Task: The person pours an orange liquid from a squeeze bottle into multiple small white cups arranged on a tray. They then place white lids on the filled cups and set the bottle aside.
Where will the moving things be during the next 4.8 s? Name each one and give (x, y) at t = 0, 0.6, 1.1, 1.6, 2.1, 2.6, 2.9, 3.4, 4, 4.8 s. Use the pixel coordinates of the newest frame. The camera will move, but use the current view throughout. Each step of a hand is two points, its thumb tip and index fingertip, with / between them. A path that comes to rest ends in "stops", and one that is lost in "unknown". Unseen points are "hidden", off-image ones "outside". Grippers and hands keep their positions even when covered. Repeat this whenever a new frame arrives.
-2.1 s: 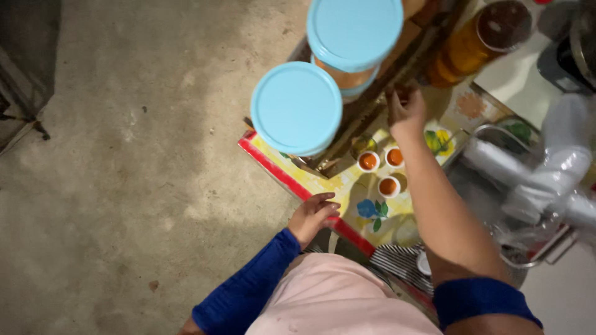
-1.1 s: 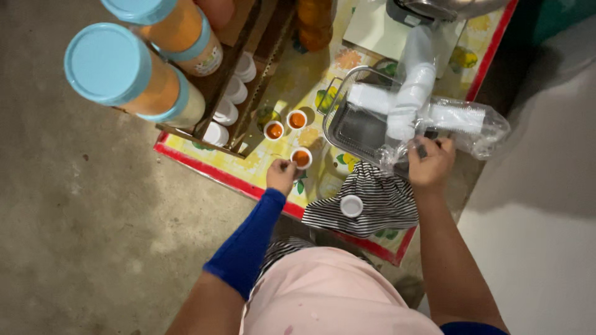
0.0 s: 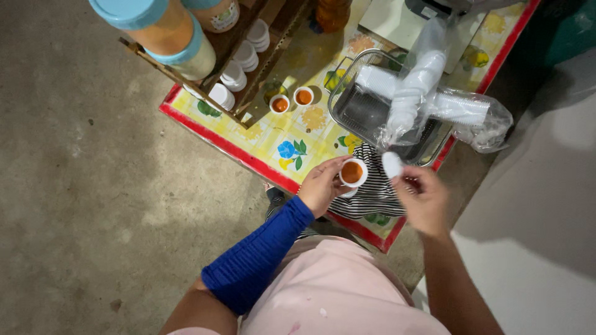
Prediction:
small white sauce cup: (352, 172) (361, 182) (341, 176) (328, 166) (307, 165) (289, 144) (285, 143) (284, 119) hidden hidden
small white lid: (392, 165) (362, 179) (341, 174) (328, 164) (308, 163) (290, 143) (286, 142) (285, 117) hidden hidden
left hand: (338, 164)/(351, 157) (353, 178)/(358, 169) (335, 170)/(341, 165) (326, 169)/(325, 167) (303, 161)/(307, 160) (292, 157)/(290, 146) (281, 142)/(285, 142) (264, 136)/(270, 132) (233, 162)/(237, 153) (286, 117)/(277, 106)
right hand: (396, 179)/(401, 170) (360, 179)/(367, 166) (341, 153)/(345, 161) (330, 142)/(330, 153) (303, 143)/(310, 154) (287, 123)/(294, 138) (281, 120)/(289, 135) (288, 114)/(290, 111) (271, 7)/(272, 5) (403, 160)/(409, 155)

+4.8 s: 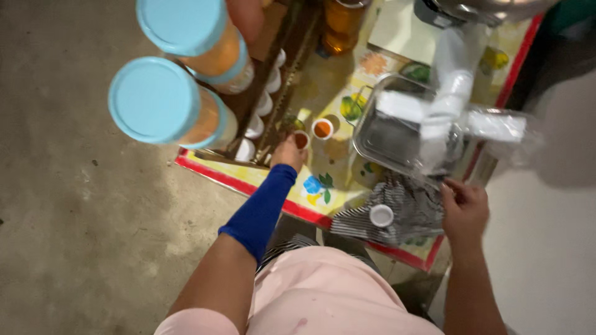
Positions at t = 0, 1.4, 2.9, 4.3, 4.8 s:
small white sauce cup: (299, 140) (338, 203) (343, 212) (365, 213) (358, 203)
small white lid: hidden hidden (341, 207) (363, 208) (356, 198)
left hand: (307, 149)/(295, 138) (350, 213)/(336, 196) (348, 222)/(337, 200) (357, 207)/(359, 205) (348, 195)/(351, 192)
right hand: (443, 189)/(449, 182) (435, 155)/(447, 144) (382, 219)/(380, 210) (370, 199)/(363, 201) (367, 188)/(359, 190)

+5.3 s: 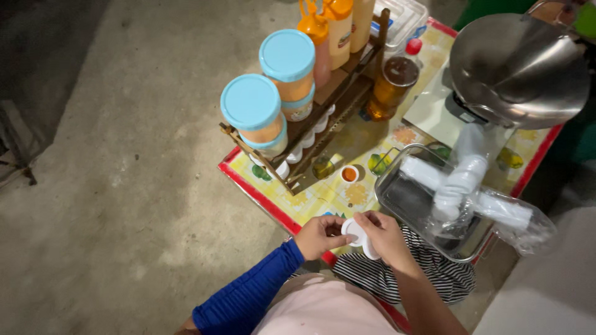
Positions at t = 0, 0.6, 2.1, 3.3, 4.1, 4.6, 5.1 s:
small white sauce cup: (353, 234) (347, 161) hidden hidden hidden hidden hidden
small white sauce cup: (349, 174) (349, 174) (349, 174) (349, 174) (358, 207) (392, 255) (390, 257)
small white lid: (353, 232) (348, 159) hidden hidden hidden hidden hidden
small white lid: (370, 248) (357, 185) hidden (403, 252) (420, 277) (393, 255) (391, 257)
left hand: (349, 240)/(351, 228) (316, 219)/(314, 199) (272, 228)/(270, 215) (339, 182)/(333, 181) (355, 203)/(351, 201) (379, 251)/(386, 241) (386, 260)/(384, 244)
right hand: (358, 216)/(354, 223) (353, 160)/(354, 164) (332, 89)/(337, 94) (405, 242)/(401, 229) (430, 272)/(428, 262) (399, 246)/(395, 238) (399, 238)/(389, 244)

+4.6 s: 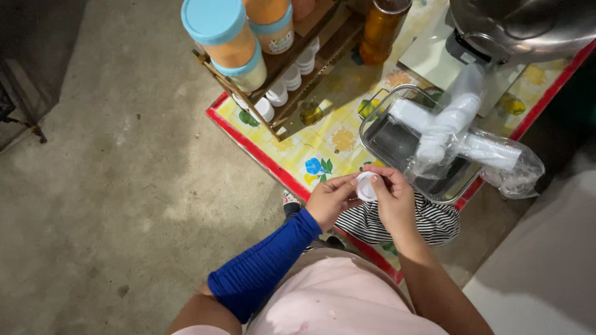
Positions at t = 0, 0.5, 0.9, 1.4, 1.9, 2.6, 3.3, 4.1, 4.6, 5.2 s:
small white sauce cup: (368, 188) (366, 190) (340, 177) (329, 111) hidden hidden hidden hidden hidden hidden
small white lid: (368, 186) (366, 188) (338, 173) (326, 106) hidden hidden hidden hidden hidden hidden
left hand: (353, 181)/(362, 174) (359, 191)/(360, 177) (331, 169)/(335, 172) (287, 142)/(292, 138) (253, 159)/(257, 153) (249, 156)/(254, 152) (243, 161)/(248, 159) (239, 169)/(244, 166) (236, 169)/(241, 167) (294, 176)/(289, 186)
right hand: (373, 177)/(370, 170) (374, 169)/(366, 178) (341, 152)/(342, 165) (329, 104)/(329, 104) (323, 11)/(320, 18) (328, 7)/(318, 15) (329, 7)/(329, 14) (314, 19)/(317, 24) (312, 28)/(315, 32) (419, 136)/(432, 123)

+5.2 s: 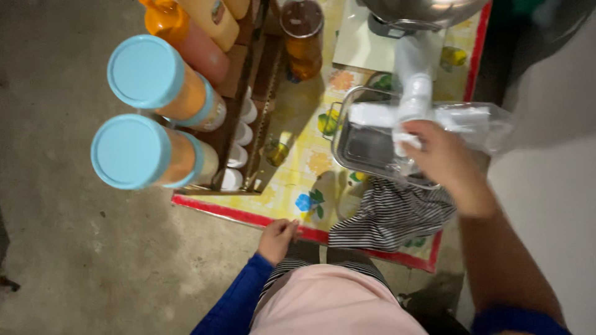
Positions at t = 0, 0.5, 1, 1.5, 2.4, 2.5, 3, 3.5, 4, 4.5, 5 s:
plastic sleeve of white lids: (413, 102) (405, 101) (437, 44) (363, 176) (357, 219) (373, 232) outside outside outside outside outside
left hand: (296, 223)/(295, 234) (371, 225)/(369, 221) (386, 216)/(371, 193) (406, 208)/(400, 182) (333, 267)/(335, 260) (324, 273)/(326, 267) outside outside outside outside outside
right hand: (403, 146)/(407, 127) (435, 138)/(439, 129) (551, 2)/outside (413, 228)/(402, 171) (402, 242)/(403, 237) (401, 263)/(402, 257) (365, 319)/(364, 307) outside outside outside outside

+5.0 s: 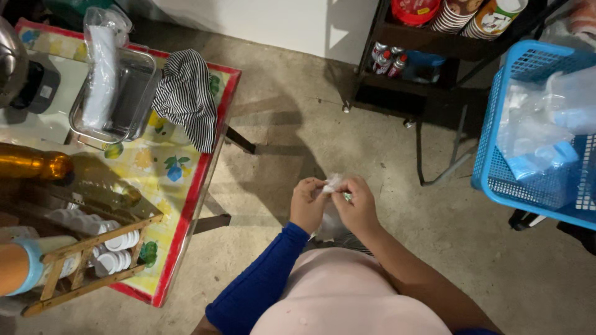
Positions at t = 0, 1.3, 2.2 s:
plastic sleeve of white lids: (331, 205) (327, 217) (324, 238)
left hand: (327, 192)/(324, 184) (324, 204)/(331, 204) (325, 218)/(324, 225)
right hand: (335, 193)/(339, 190) (335, 206)/(334, 202) (332, 226)/(331, 225)

